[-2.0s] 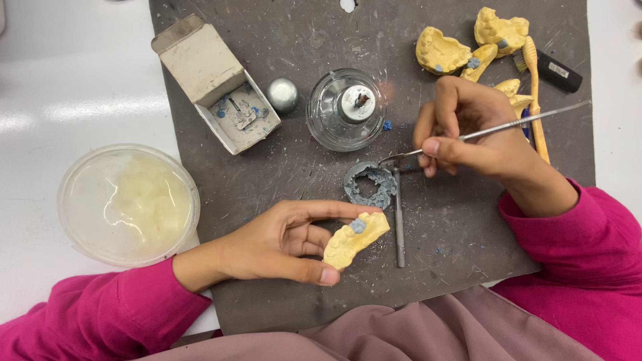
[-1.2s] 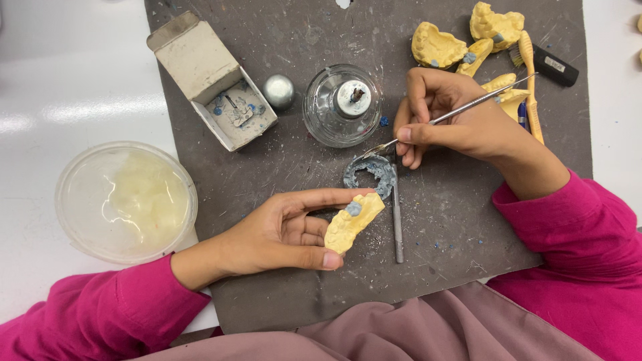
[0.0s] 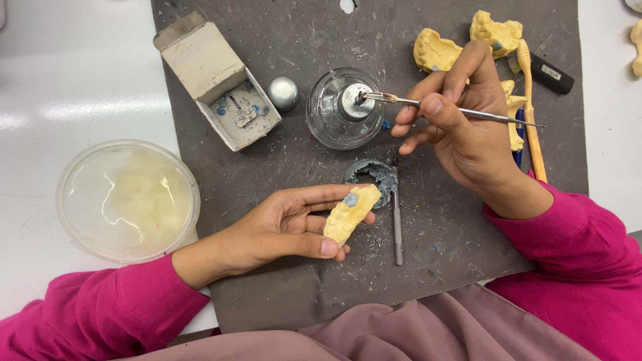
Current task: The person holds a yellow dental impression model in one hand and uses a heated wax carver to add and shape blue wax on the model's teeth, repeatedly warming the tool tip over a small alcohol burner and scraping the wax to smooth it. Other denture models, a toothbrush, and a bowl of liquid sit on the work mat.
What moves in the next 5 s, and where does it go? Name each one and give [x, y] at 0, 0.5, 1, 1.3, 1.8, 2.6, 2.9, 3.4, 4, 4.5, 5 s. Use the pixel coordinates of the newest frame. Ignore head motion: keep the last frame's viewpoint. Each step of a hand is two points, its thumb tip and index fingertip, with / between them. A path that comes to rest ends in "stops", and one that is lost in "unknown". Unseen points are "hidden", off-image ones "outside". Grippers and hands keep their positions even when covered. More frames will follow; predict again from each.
thin double-ended metal wax carver: [453, 110] [492, 226] [485, 227] [486, 229] [483, 231] [482, 232] [482, 237] [455, 254] [431, 251] [469, 234] [468, 238]
left hand: [335, 246]/[367, 193] [335, 249]/[366, 192] [336, 248]/[365, 193] [336, 248]/[365, 193] [336, 248]/[365, 193] [336, 252]/[365, 189] [339, 259]/[366, 186] [345, 260]/[366, 178] [342, 256]/[362, 181] [339, 258]/[368, 192] [339, 262]/[369, 195]
right hand: [432, 96]/[450, 90] [409, 211]/[452, 217] [404, 213]/[447, 220] [404, 211]/[448, 220] [401, 214]/[445, 222] [401, 212]/[443, 220] [403, 216]/[444, 223] [392, 221]/[430, 234] [382, 221]/[417, 240] [410, 234]/[444, 230] [406, 239]/[436, 236]

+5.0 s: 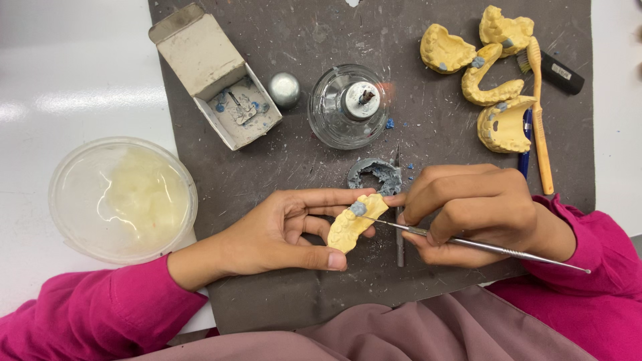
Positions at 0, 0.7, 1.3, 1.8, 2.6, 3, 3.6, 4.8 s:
yellow partial dental model with blue wax: [355, 222] [354, 223] [350, 213] [339, 212] [332, 224] [325, 209] [343, 198] [350, 226]
thin double-ended metal wax carver: [473, 244] [474, 243] [490, 154] [470, 146] [480, 155] [432, 156] stops
silver-handled craft scalpel: [399, 212] [399, 212] [399, 212] [399, 212] [399, 212] [399, 212] [449, 251] [444, 265]
left hand: [339, 263]/[370, 195] [339, 263]/[371, 195] [344, 265]/[362, 176] [340, 232]/[359, 180] [329, 240]/[364, 204] [332, 222]/[351, 185] [335, 225]/[354, 166] [347, 264]/[350, 194]
right hand: [408, 241]/[438, 238] [410, 241]/[441, 237] [448, 137]/[478, 126] [435, 127]/[464, 118] [431, 141]/[451, 136] [445, 179]/[417, 179] [448, 238]/[436, 219] [393, 242]/[424, 243]

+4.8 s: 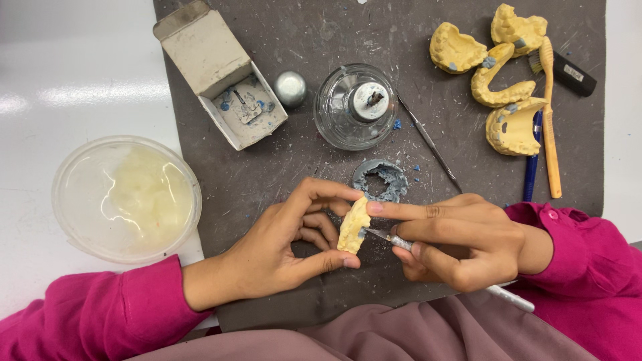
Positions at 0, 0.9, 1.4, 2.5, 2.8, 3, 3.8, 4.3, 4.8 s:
yellow partial dental model with blue wax: [353, 226] [352, 220] [350, 218] [348, 210] stops
silver-handled craft scalpel: [449, 269] [450, 262] [454, 262] [444, 257] [438, 260] [438, 256] [446, 260] [450, 255] [455, 244]
left hand: [350, 264]/[354, 193] [350, 259]/[355, 189] [351, 256]/[353, 187] [346, 246]/[355, 182] [346, 244]/[354, 179] [344, 243]/[356, 180] [345, 242]/[356, 177] [347, 242]/[357, 178] [340, 231]/[362, 178]
right hand: [396, 243]/[428, 245] [403, 232]/[410, 228] [392, 232]/[420, 235] [391, 233]/[420, 234] [387, 226]/[432, 243] [394, 225]/[433, 236] [390, 236]/[417, 236] [391, 238]/[418, 235] [408, 231]/[429, 212]

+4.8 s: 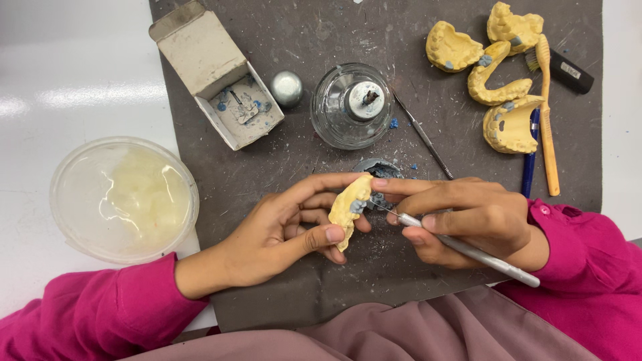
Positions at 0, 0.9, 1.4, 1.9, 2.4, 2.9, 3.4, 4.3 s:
silver-handled craft scalpel: [453, 243] [454, 255] [452, 255] [445, 259] [437, 260] [452, 242] [444, 246] [439, 241]
left hand: [339, 230]/[361, 177] [336, 226]/[363, 180] [339, 231]/[357, 177] [340, 234]/[356, 179] [342, 236]/[351, 178] [344, 241]/[346, 175] stops
right hand: [406, 230]/[427, 210] [392, 234]/[419, 227] [389, 234]/[415, 229] [385, 237]/[412, 233] [380, 236]/[406, 233] [402, 222]/[419, 230] [389, 230]/[406, 222] [391, 228]/[403, 224]

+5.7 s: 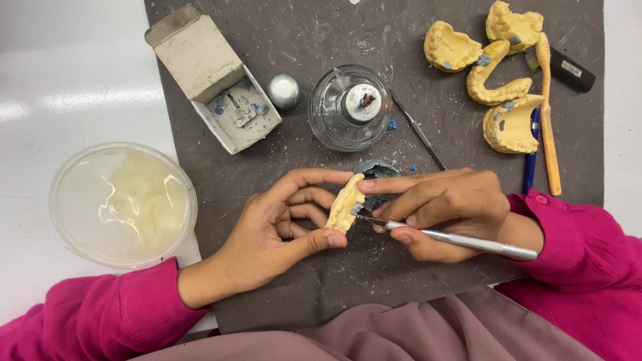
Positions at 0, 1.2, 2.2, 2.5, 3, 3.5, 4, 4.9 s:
silver-handled craft scalpel: [446, 237] [443, 235] [446, 233] [441, 243] [437, 242] [436, 244] stops
left hand: [340, 239]/[345, 176] [339, 238]/[343, 172] [346, 252]/[347, 172] [344, 250]/[347, 174] [343, 245]/[346, 172] [343, 249]/[347, 175] stops
right hand: [398, 227]/[417, 223] [394, 223]/[409, 219] [393, 226]/[404, 213] [380, 222]/[409, 215] [378, 222]/[404, 220] [379, 221]/[406, 220] [379, 228]/[418, 227] [382, 223]/[396, 219]

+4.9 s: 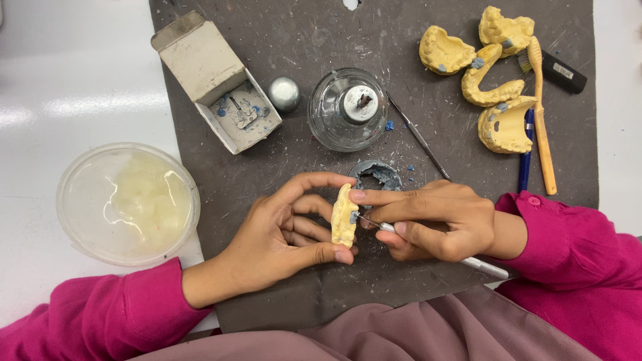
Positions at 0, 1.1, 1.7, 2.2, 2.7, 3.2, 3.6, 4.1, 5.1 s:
yellow partial dental model with blue wax: [344, 216] [343, 214] [343, 212] [343, 211] [343, 210] [343, 211] [343, 210] [338, 198] [332, 203]
silver-handled craft scalpel: [433, 247] [431, 247] [435, 246] [438, 246] [434, 247] [433, 247] [432, 246] [441, 230] [463, 223]
left hand: [343, 253]/[347, 181] [341, 248]/[350, 178] [342, 249]/[353, 176] [341, 251]/[350, 175] [341, 248]/[349, 174] [341, 249]/[350, 175] [340, 247]/[349, 175] [322, 210]/[346, 162] [338, 228]/[351, 179]
right hand: [382, 223]/[395, 219] [395, 225]/[383, 220] [382, 224]/[410, 220] [382, 227]/[416, 222] [380, 230]/[416, 228] [384, 230]/[415, 228] [383, 227]/[406, 228] [387, 208]/[414, 200] [406, 215]/[412, 196]

